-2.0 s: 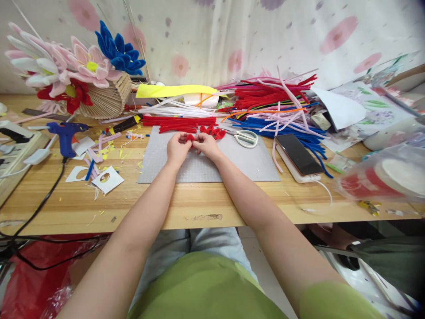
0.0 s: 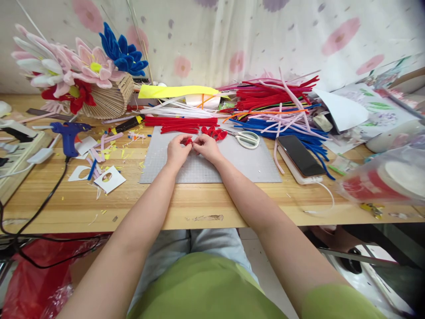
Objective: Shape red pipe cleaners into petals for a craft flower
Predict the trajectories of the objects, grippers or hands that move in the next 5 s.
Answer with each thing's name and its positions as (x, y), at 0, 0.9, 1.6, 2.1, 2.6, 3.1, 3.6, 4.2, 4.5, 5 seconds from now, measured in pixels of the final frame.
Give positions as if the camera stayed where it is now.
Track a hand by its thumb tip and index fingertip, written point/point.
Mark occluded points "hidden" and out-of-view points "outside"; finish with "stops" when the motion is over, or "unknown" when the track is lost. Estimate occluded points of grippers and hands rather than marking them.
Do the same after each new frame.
left hand: (190, 144)/(193, 138) (191, 140)/(190, 137) (197, 142)/(191, 146) (198, 141)/(193, 146) (192, 138)/(191, 146) (189, 134)/(192, 138) (193, 137)/(194, 141) (190, 134)/(192, 140) (189, 132)/(190, 138) (187, 137)/(188, 138)
right hand: (193, 144)/(193, 146) (193, 142)/(192, 143) (188, 153)/(190, 156) (188, 152)/(189, 153) (188, 153)/(195, 156) (186, 150)/(195, 153) (186, 151)/(187, 156) (185, 151)/(187, 155) (186, 150)/(189, 154) (191, 146)/(189, 149)

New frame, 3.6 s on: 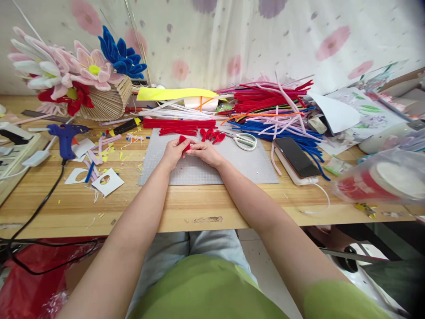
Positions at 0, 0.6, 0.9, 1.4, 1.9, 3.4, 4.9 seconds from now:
right hand: (185, 153)/(186, 158) (184, 153)/(186, 157) (185, 152)/(188, 156) (190, 148)/(188, 151) (188, 150)/(187, 151) (190, 147)/(192, 148) (185, 154)/(186, 155)

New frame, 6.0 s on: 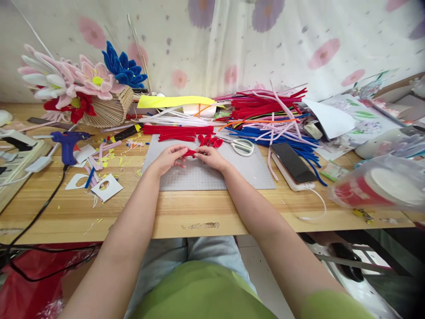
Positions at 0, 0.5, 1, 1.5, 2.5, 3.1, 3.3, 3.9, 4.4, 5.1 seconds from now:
red pipe cleaner petal: (189, 153) (188, 149) (184, 144) stops
red pipe cleaner petal: (217, 143) (217, 143) (217, 143) (214, 145) (198, 148) (198, 149) (197, 152) (190, 150) (185, 148) (187, 147)
left hand: (189, 150)/(190, 150) (182, 140)/(186, 143) (190, 147)/(186, 143) (189, 146)/(179, 138) (203, 151)/(203, 157) (202, 150)/(202, 156) (197, 148)/(197, 156) (191, 145)/(184, 138) (189, 145)/(189, 143) (194, 142)/(191, 143)
right hand: (193, 156)/(192, 158) (190, 157)/(191, 158) (192, 152)/(191, 147) (218, 142)/(220, 140) (196, 142)/(198, 151) (191, 142)/(200, 157) (194, 143)/(201, 153) (190, 144)/(194, 156) (187, 148)/(192, 159) (184, 150)/(190, 159)

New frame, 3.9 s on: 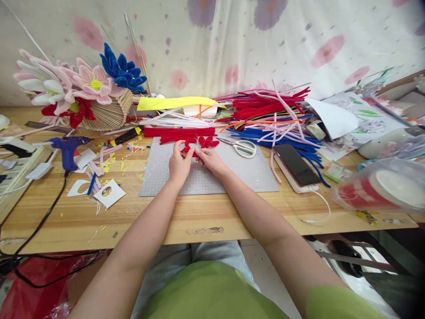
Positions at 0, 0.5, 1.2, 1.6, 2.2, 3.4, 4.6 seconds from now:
red pipe cleaner petal: (214, 144) (214, 144) (214, 144) (214, 144) (214, 144) (214, 144) (198, 149)
left hand: (194, 149)/(186, 141) (191, 149)/(191, 146) (196, 146)/(193, 147) (183, 143)/(186, 145) (192, 146)/(194, 146) (181, 148)/(181, 144) (196, 155)/(193, 145)
right hand: (193, 148)/(197, 159) (190, 152)/(194, 163) (187, 154)/(193, 163) (200, 141)/(197, 158) (198, 149)/(199, 155) (220, 142)/(220, 138) (200, 146)/(206, 148)

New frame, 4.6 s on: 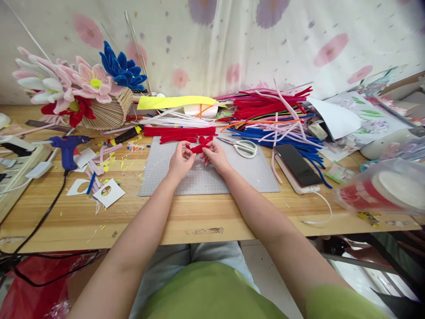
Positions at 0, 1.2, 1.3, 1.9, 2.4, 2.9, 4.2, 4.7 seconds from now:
red pipe cleaner petal: (198, 149) (197, 153) (198, 154) (201, 148) (198, 152) (200, 152) (183, 147) (180, 148)
red pipe cleaner petal: (209, 140) (209, 140) (209, 140) (209, 140) (209, 140) (209, 140) (206, 144) (195, 149)
left hand: (197, 155)/(193, 145) (201, 156)/(201, 147) (203, 157)/(203, 149) (205, 158)/(203, 143) (195, 147)/(195, 154) (206, 156)/(201, 158) (187, 152)/(181, 156) (189, 145)/(188, 149)
right hand: (200, 146)/(206, 148) (199, 148)/(198, 155) (199, 149)/(198, 155) (203, 140)/(201, 155) (200, 147)/(207, 155) (198, 145)/(203, 153) (210, 147)/(207, 141) (202, 147)/(198, 145)

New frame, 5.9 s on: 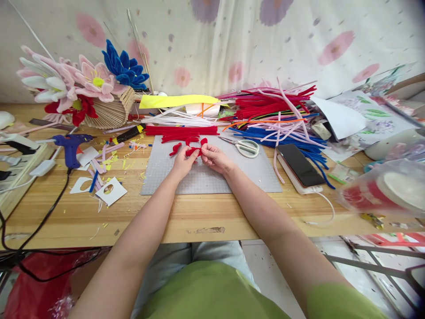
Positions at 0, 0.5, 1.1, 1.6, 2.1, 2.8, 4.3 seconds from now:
red pipe cleaner petal: (192, 152) (202, 152) (202, 152) (192, 151) (192, 151) (192, 151) hidden
red pipe cleaner petal: (204, 142) (204, 142) (204, 142) (204, 142) (205, 146) (204, 156) (194, 155)
left hand: (201, 149)/(195, 153) (205, 155)/(204, 156) (206, 155)/(204, 155) (184, 145)/(183, 144) (181, 149)/(178, 148) (207, 161)/(205, 166) (198, 148)/(190, 154)
right hand: (201, 149)/(204, 153) (200, 145)/(205, 143) (196, 144)/(198, 141) (210, 140)/(210, 138) (208, 145)/(204, 143) (202, 147)/(199, 141) (198, 153)/(201, 157)

